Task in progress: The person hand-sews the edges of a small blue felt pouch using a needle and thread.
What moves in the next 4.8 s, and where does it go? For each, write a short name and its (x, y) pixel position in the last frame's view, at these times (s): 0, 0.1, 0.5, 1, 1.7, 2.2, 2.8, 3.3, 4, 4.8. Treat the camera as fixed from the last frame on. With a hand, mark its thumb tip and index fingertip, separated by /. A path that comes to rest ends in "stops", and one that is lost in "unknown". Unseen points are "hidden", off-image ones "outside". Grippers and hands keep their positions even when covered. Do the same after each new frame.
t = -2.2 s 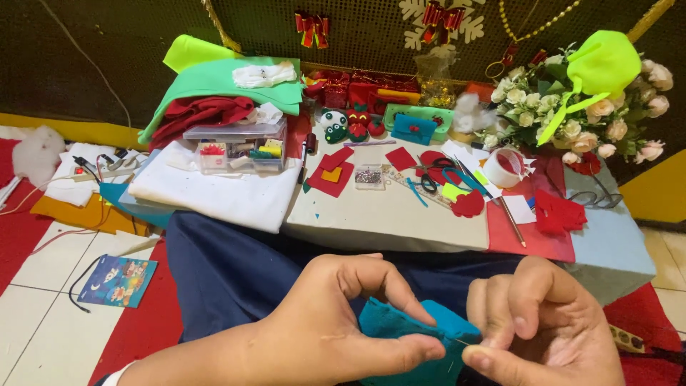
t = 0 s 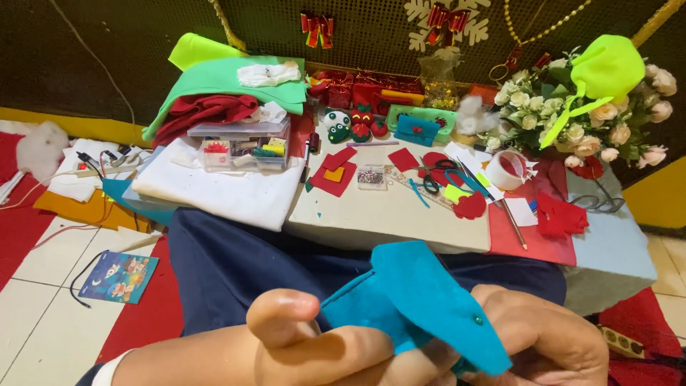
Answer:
blue felt pouch being sewn: (418, 309) (420, 306) (426, 303) (429, 317) (432, 318) (432, 320) (440, 321) (447, 326) (415, 342) (416, 343)
right hand: (470, 364)/(480, 371) (464, 360)/(480, 363) (476, 338)/(493, 347) outside/(501, 366) outside/(506, 373) outside/(508, 370) outside/(507, 373) outside/(495, 368) (464, 338)/(470, 328) (464, 338)/(468, 328)

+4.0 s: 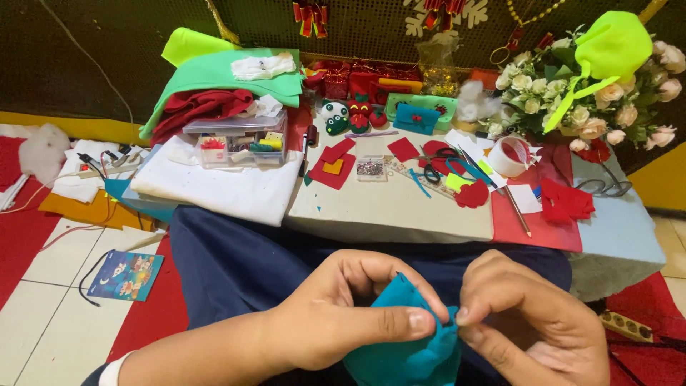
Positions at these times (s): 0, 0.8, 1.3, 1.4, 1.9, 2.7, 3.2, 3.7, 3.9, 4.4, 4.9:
blue felt pouch being sewn: (411, 338) (412, 338) (420, 338) (422, 338) (428, 317) (424, 297) (414, 311) (413, 316) stops
left hand: (419, 328)/(433, 317) (424, 326)/(435, 316) (420, 361)/(430, 328) (426, 357)/(423, 319) (422, 339)/(415, 284) (427, 322)/(382, 285) (414, 352)/(438, 354) (311, 318)/(312, 349) (314, 318)/(328, 309) (313, 331)/(317, 335) (322, 330)/(320, 330)
right hand: (461, 332)/(467, 322) (461, 332)/(464, 322) (468, 334)/(475, 321) (470, 337)/(477, 324) (473, 335)/(479, 319) (477, 338)/(480, 330) (467, 375)/(478, 354) outside/(486, 361) (475, 371)/(491, 359) (482, 380)/(485, 356) (481, 385)/(484, 358)

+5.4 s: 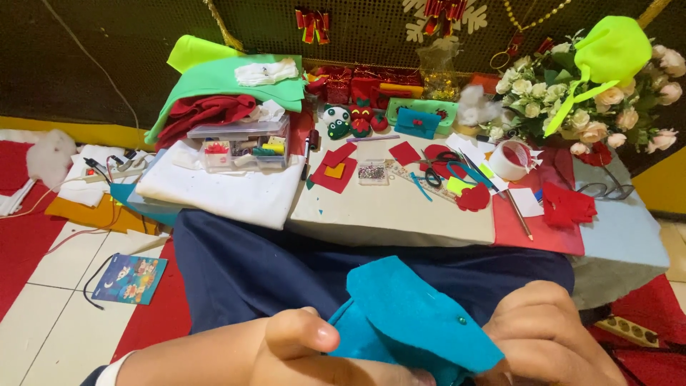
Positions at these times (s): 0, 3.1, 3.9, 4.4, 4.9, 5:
blue felt pouch being sewn: (409, 320) (454, 330) (428, 339) (423, 345) (421, 347) (422, 342)
left hand: (315, 328)/(329, 332) (402, 381)/outside (408, 343)/(417, 329) (416, 337)/(428, 330) (416, 346)/(427, 331) (420, 354)/(427, 330)

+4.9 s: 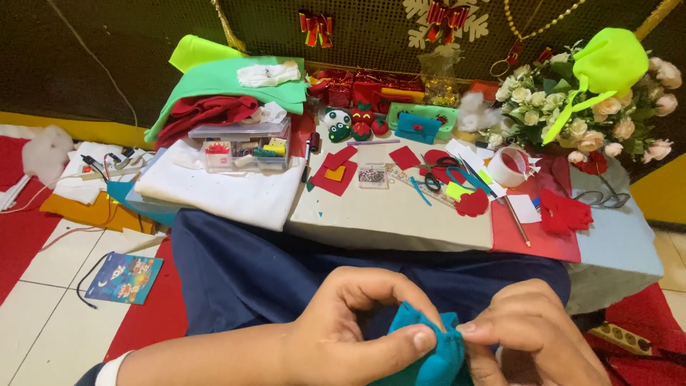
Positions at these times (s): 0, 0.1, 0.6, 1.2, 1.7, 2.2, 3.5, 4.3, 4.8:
blue felt pouch being sewn: (423, 348) (424, 343) (423, 345) (431, 339) (434, 337) (437, 293) (428, 332) (431, 325) (434, 327)
left hand: (419, 347)/(430, 332) (423, 355)/(431, 331) (428, 354)/(432, 338) (429, 338)/(413, 324) (428, 333)/(405, 324) (428, 322)/(404, 326) (416, 308)/(428, 308) (420, 315)/(427, 309) (426, 304)/(431, 301)
right hand: (460, 339)/(474, 329) (465, 335)/(477, 328) (468, 348)/(476, 328) (481, 346)/(532, 332) (477, 348)/(528, 334) (469, 346)/(532, 344) (470, 349)/(542, 324) (475, 356)/(559, 352) (473, 351)/(563, 353)

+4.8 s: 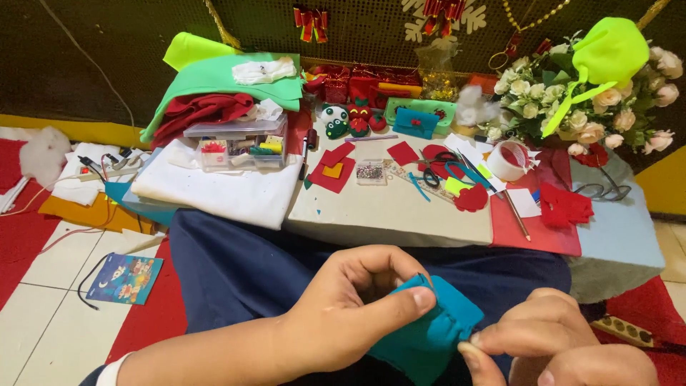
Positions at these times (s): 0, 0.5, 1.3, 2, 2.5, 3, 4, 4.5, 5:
blue felt pouch being sewn: (429, 327) (422, 334) (421, 334) (426, 334) (418, 340) (419, 340) (435, 330) (438, 325) (443, 306)
sewing needle with thread: (452, 325) (450, 326) (451, 329) (453, 342) hidden hidden (455, 335) (452, 338) hidden
left hand: (420, 304)/(426, 301) (418, 302)/(429, 307) (416, 301)/(428, 308) (415, 317)/(427, 319) (417, 316)/(429, 318) (420, 316)/(430, 319) (417, 330)/(418, 310) (420, 338)/(413, 317) (424, 339)/(429, 344)
right hand: (469, 350)/(559, 351) (468, 347)/(528, 375) (466, 349)/(506, 372) (464, 358)/(480, 361) (468, 355)/(488, 351) (466, 340)/(488, 334) (465, 345)/(487, 344) (462, 350)/(484, 346) (460, 364)/(479, 356)

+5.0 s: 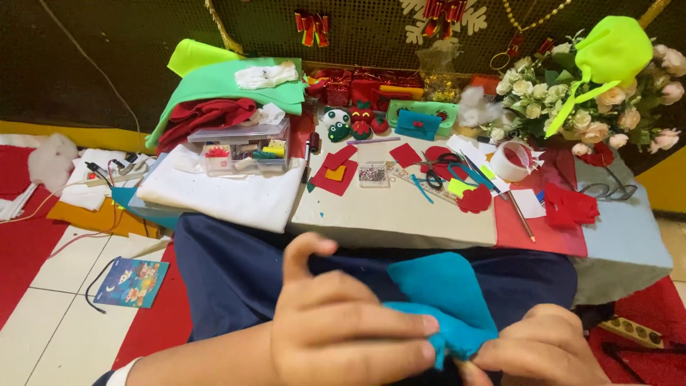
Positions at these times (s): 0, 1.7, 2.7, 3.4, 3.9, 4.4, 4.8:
blue felt pouch being sewn: (445, 306) (441, 337) (423, 338) (417, 336) (410, 321) (401, 266) (403, 240)
left hand: (425, 338)/(430, 344) (412, 377)/(380, 331) (410, 340)/(382, 292) (416, 348)/(388, 277) (418, 320)/(383, 268) (417, 279)/(387, 228) (410, 256)/(394, 206)
right hand: (463, 364)/(482, 355) outside/(598, 382) (476, 358)/(559, 336) (466, 363)/(493, 343) (454, 334)/(474, 307) (433, 280)/(438, 266) (426, 241)/(434, 241)

